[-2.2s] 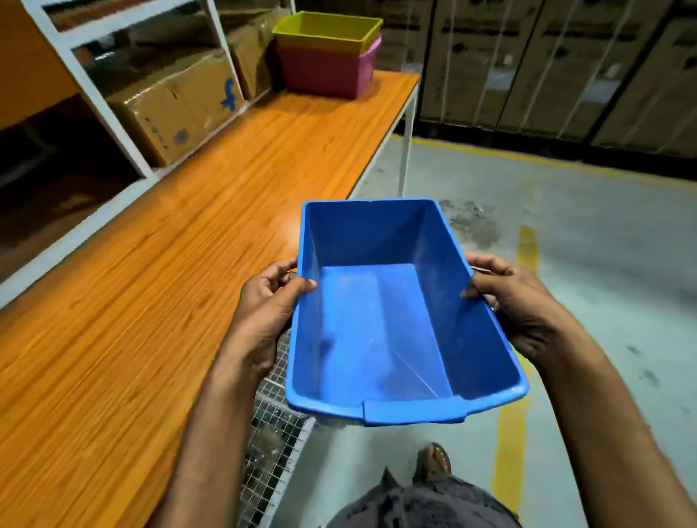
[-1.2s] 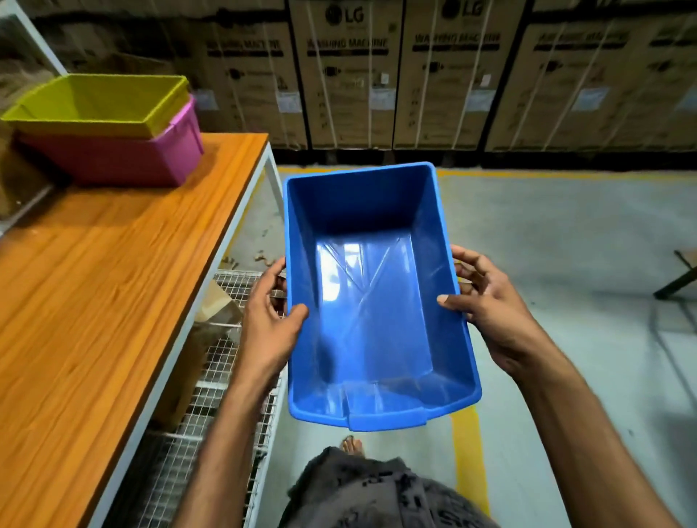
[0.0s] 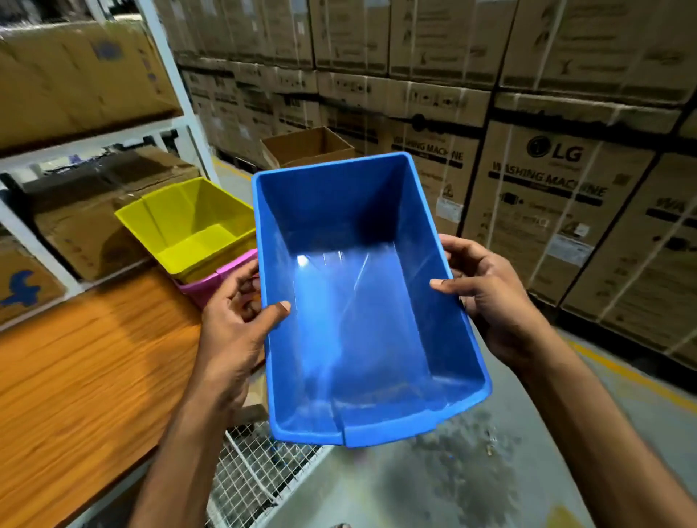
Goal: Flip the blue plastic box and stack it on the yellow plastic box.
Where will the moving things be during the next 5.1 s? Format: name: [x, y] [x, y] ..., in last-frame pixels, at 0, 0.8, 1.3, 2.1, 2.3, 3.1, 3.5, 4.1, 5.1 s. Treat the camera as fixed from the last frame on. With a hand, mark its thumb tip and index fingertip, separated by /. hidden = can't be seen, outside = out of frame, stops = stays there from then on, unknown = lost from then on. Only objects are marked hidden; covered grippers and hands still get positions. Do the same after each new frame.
blue plastic box: [357, 299] [218, 175] [163, 136] [175, 185] [177, 185] [185, 199] [187, 196] [189, 201] [194, 208]
left hand: [285, 306]/[268, 263] [125, 153]/[121, 146] [84, 132]/[78, 122] [107, 190]/[106, 184] [110, 190]/[110, 184] [120, 198]/[119, 197] [124, 194]/[120, 193] [130, 207]/[127, 203] [141, 213]/[139, 218]
right hand: [433, 293]/[428, 246] [271, 126]/[251, 116] [214, 117]/[197, 98] [215, 156]/[194, 144] [220, 161]/[198, 149] [221, 165]/[214, 158] [226, 164]/[217, 160] [226, 173]/[218, 173] [227, 182]/[226, 186]

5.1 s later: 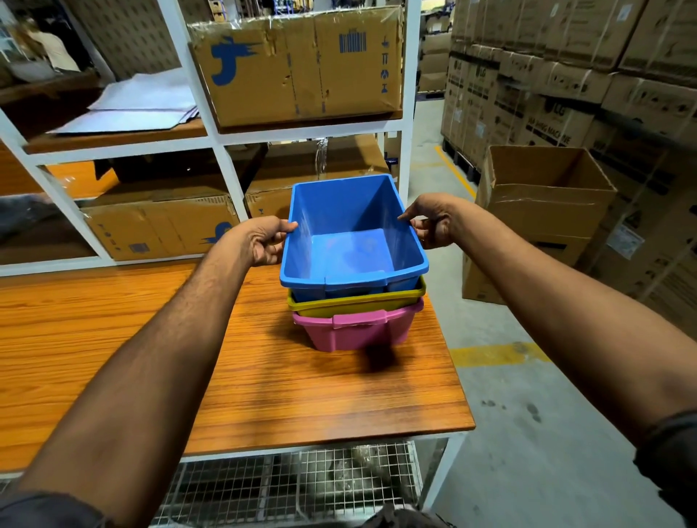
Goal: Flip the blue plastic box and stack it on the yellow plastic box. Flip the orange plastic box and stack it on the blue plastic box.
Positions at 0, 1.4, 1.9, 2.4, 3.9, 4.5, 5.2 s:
blue plastic box: [352, 237] [358, 233] [367, 227] stops
left hand: [299, 226]/[299, 228] [299, 235]/[305, 227] [266, 230]/[262, 221] outside outside outside outside
right hand: [399, 222]/[399, 223] [419, 225]/[413, 215] [405, 209]/[411, 196] outside/[35, 499] outside outside outside

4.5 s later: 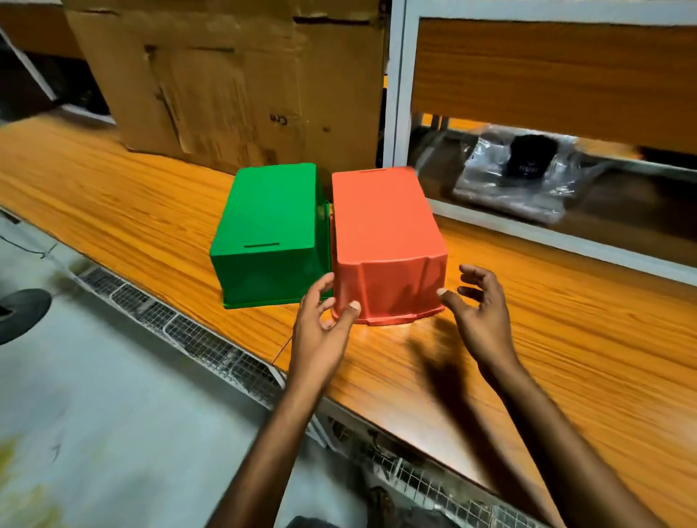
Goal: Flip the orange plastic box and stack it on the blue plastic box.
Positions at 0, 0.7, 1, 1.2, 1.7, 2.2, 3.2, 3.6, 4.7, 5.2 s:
orange plastic box: [387, 242] [431, 223] [450, 221] [464, 230] [470, 222] [491, 248] outside hidden hidden hidden
left hand: [354, 303]/[335, 273] [360, 222]/[335, 179] [370, 172]/[352, 140] [384, 219]/[373, 195] [384, 211]/[378, 183] [415, 184]/[433, 151] outside unknown
right hand: [440, 292]/[460, 266] [472, 243]/[494, 196] [506, 243]/[539, 173] [516, 282]/[548, 222] [530, 266]/[570, 193] [574, 283]/[631, 244] unknown

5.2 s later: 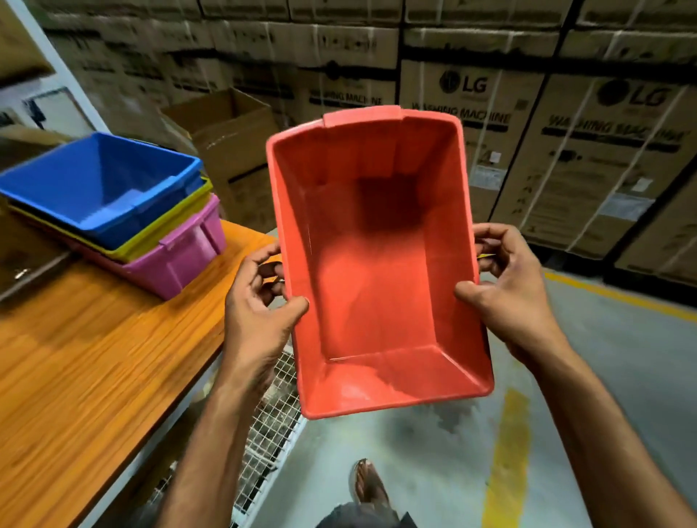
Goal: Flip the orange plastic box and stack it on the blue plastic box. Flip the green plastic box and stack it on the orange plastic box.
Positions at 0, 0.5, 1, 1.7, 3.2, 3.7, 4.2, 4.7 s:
orange plastic box: [379, 261] [336, 138] [257, 57] [17, 22] [102, 155] [101, 153] [101, 153] hidden
left hand: [304, 302]/[287, 247] [271, 186]/[245, 131] [195, 98]/[153, 36] outside [20, 165]/outside [115, 214]/[65, 197] [168, 410]/[113, 418] outside
right hand: [462, 293]/[464, 241] [409, 159]/[408, 110] [323, 71]/[312, 22] [108, 30]/outside [142, 122]/[136, 108] [182, 157]/[162, 134] [199, 347]/[158, 342] outside

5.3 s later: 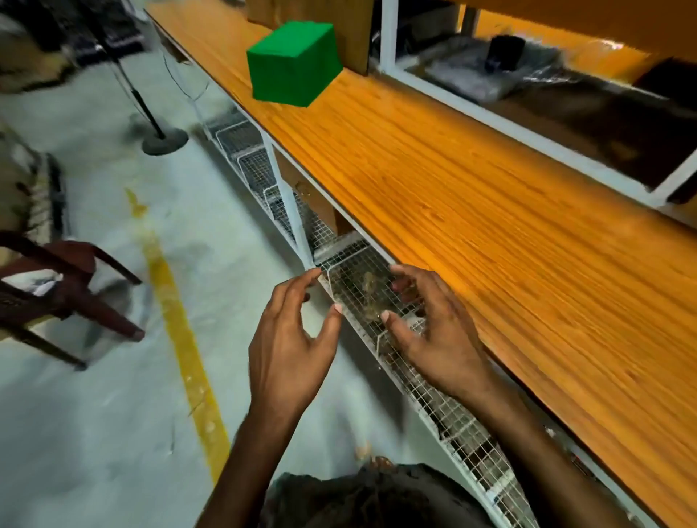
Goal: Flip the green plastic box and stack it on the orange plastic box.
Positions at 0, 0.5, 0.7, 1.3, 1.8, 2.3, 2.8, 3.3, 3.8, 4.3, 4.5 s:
green plastic box: [294, 63] [294, 63] [294, 63] [294, 63] [300, 74] [298, 43] [301, 16] [319, 40] [312, 39] [316, 74] [305, 74]
left hand: [333, 300]/[318, 265] [251, 159]/[246, 138] [226, 113]/[224, 96] [235, 47]/[231, 37] [257, 41]/[263, 52] outside outside [267, 20]/[270, 10] [270, 36]/[277, 26] [256, 1]/outside outside
right hand: [383, 310]/[390, 260] [292, 171]/[299, 137] [267, 128]/[275, 99] [269, 54]/[279, 42] [291, 41]/[311, 49] outside/[298, 3] outside [305, 37]/outside [262, 6]/outside [311, 54]/[319, 47] [297, 73]/[306, 69]

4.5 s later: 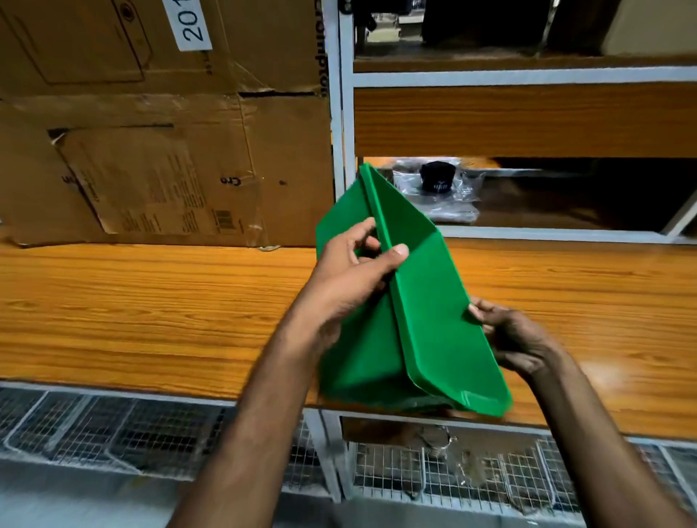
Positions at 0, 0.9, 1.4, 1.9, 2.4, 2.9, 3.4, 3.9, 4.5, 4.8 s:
green plastic box: [403, 299] outside outside outside hidden hidden outside outside outside outside
left hand: [401, 252]/[401, 229] outside outside outside outside outside unknown

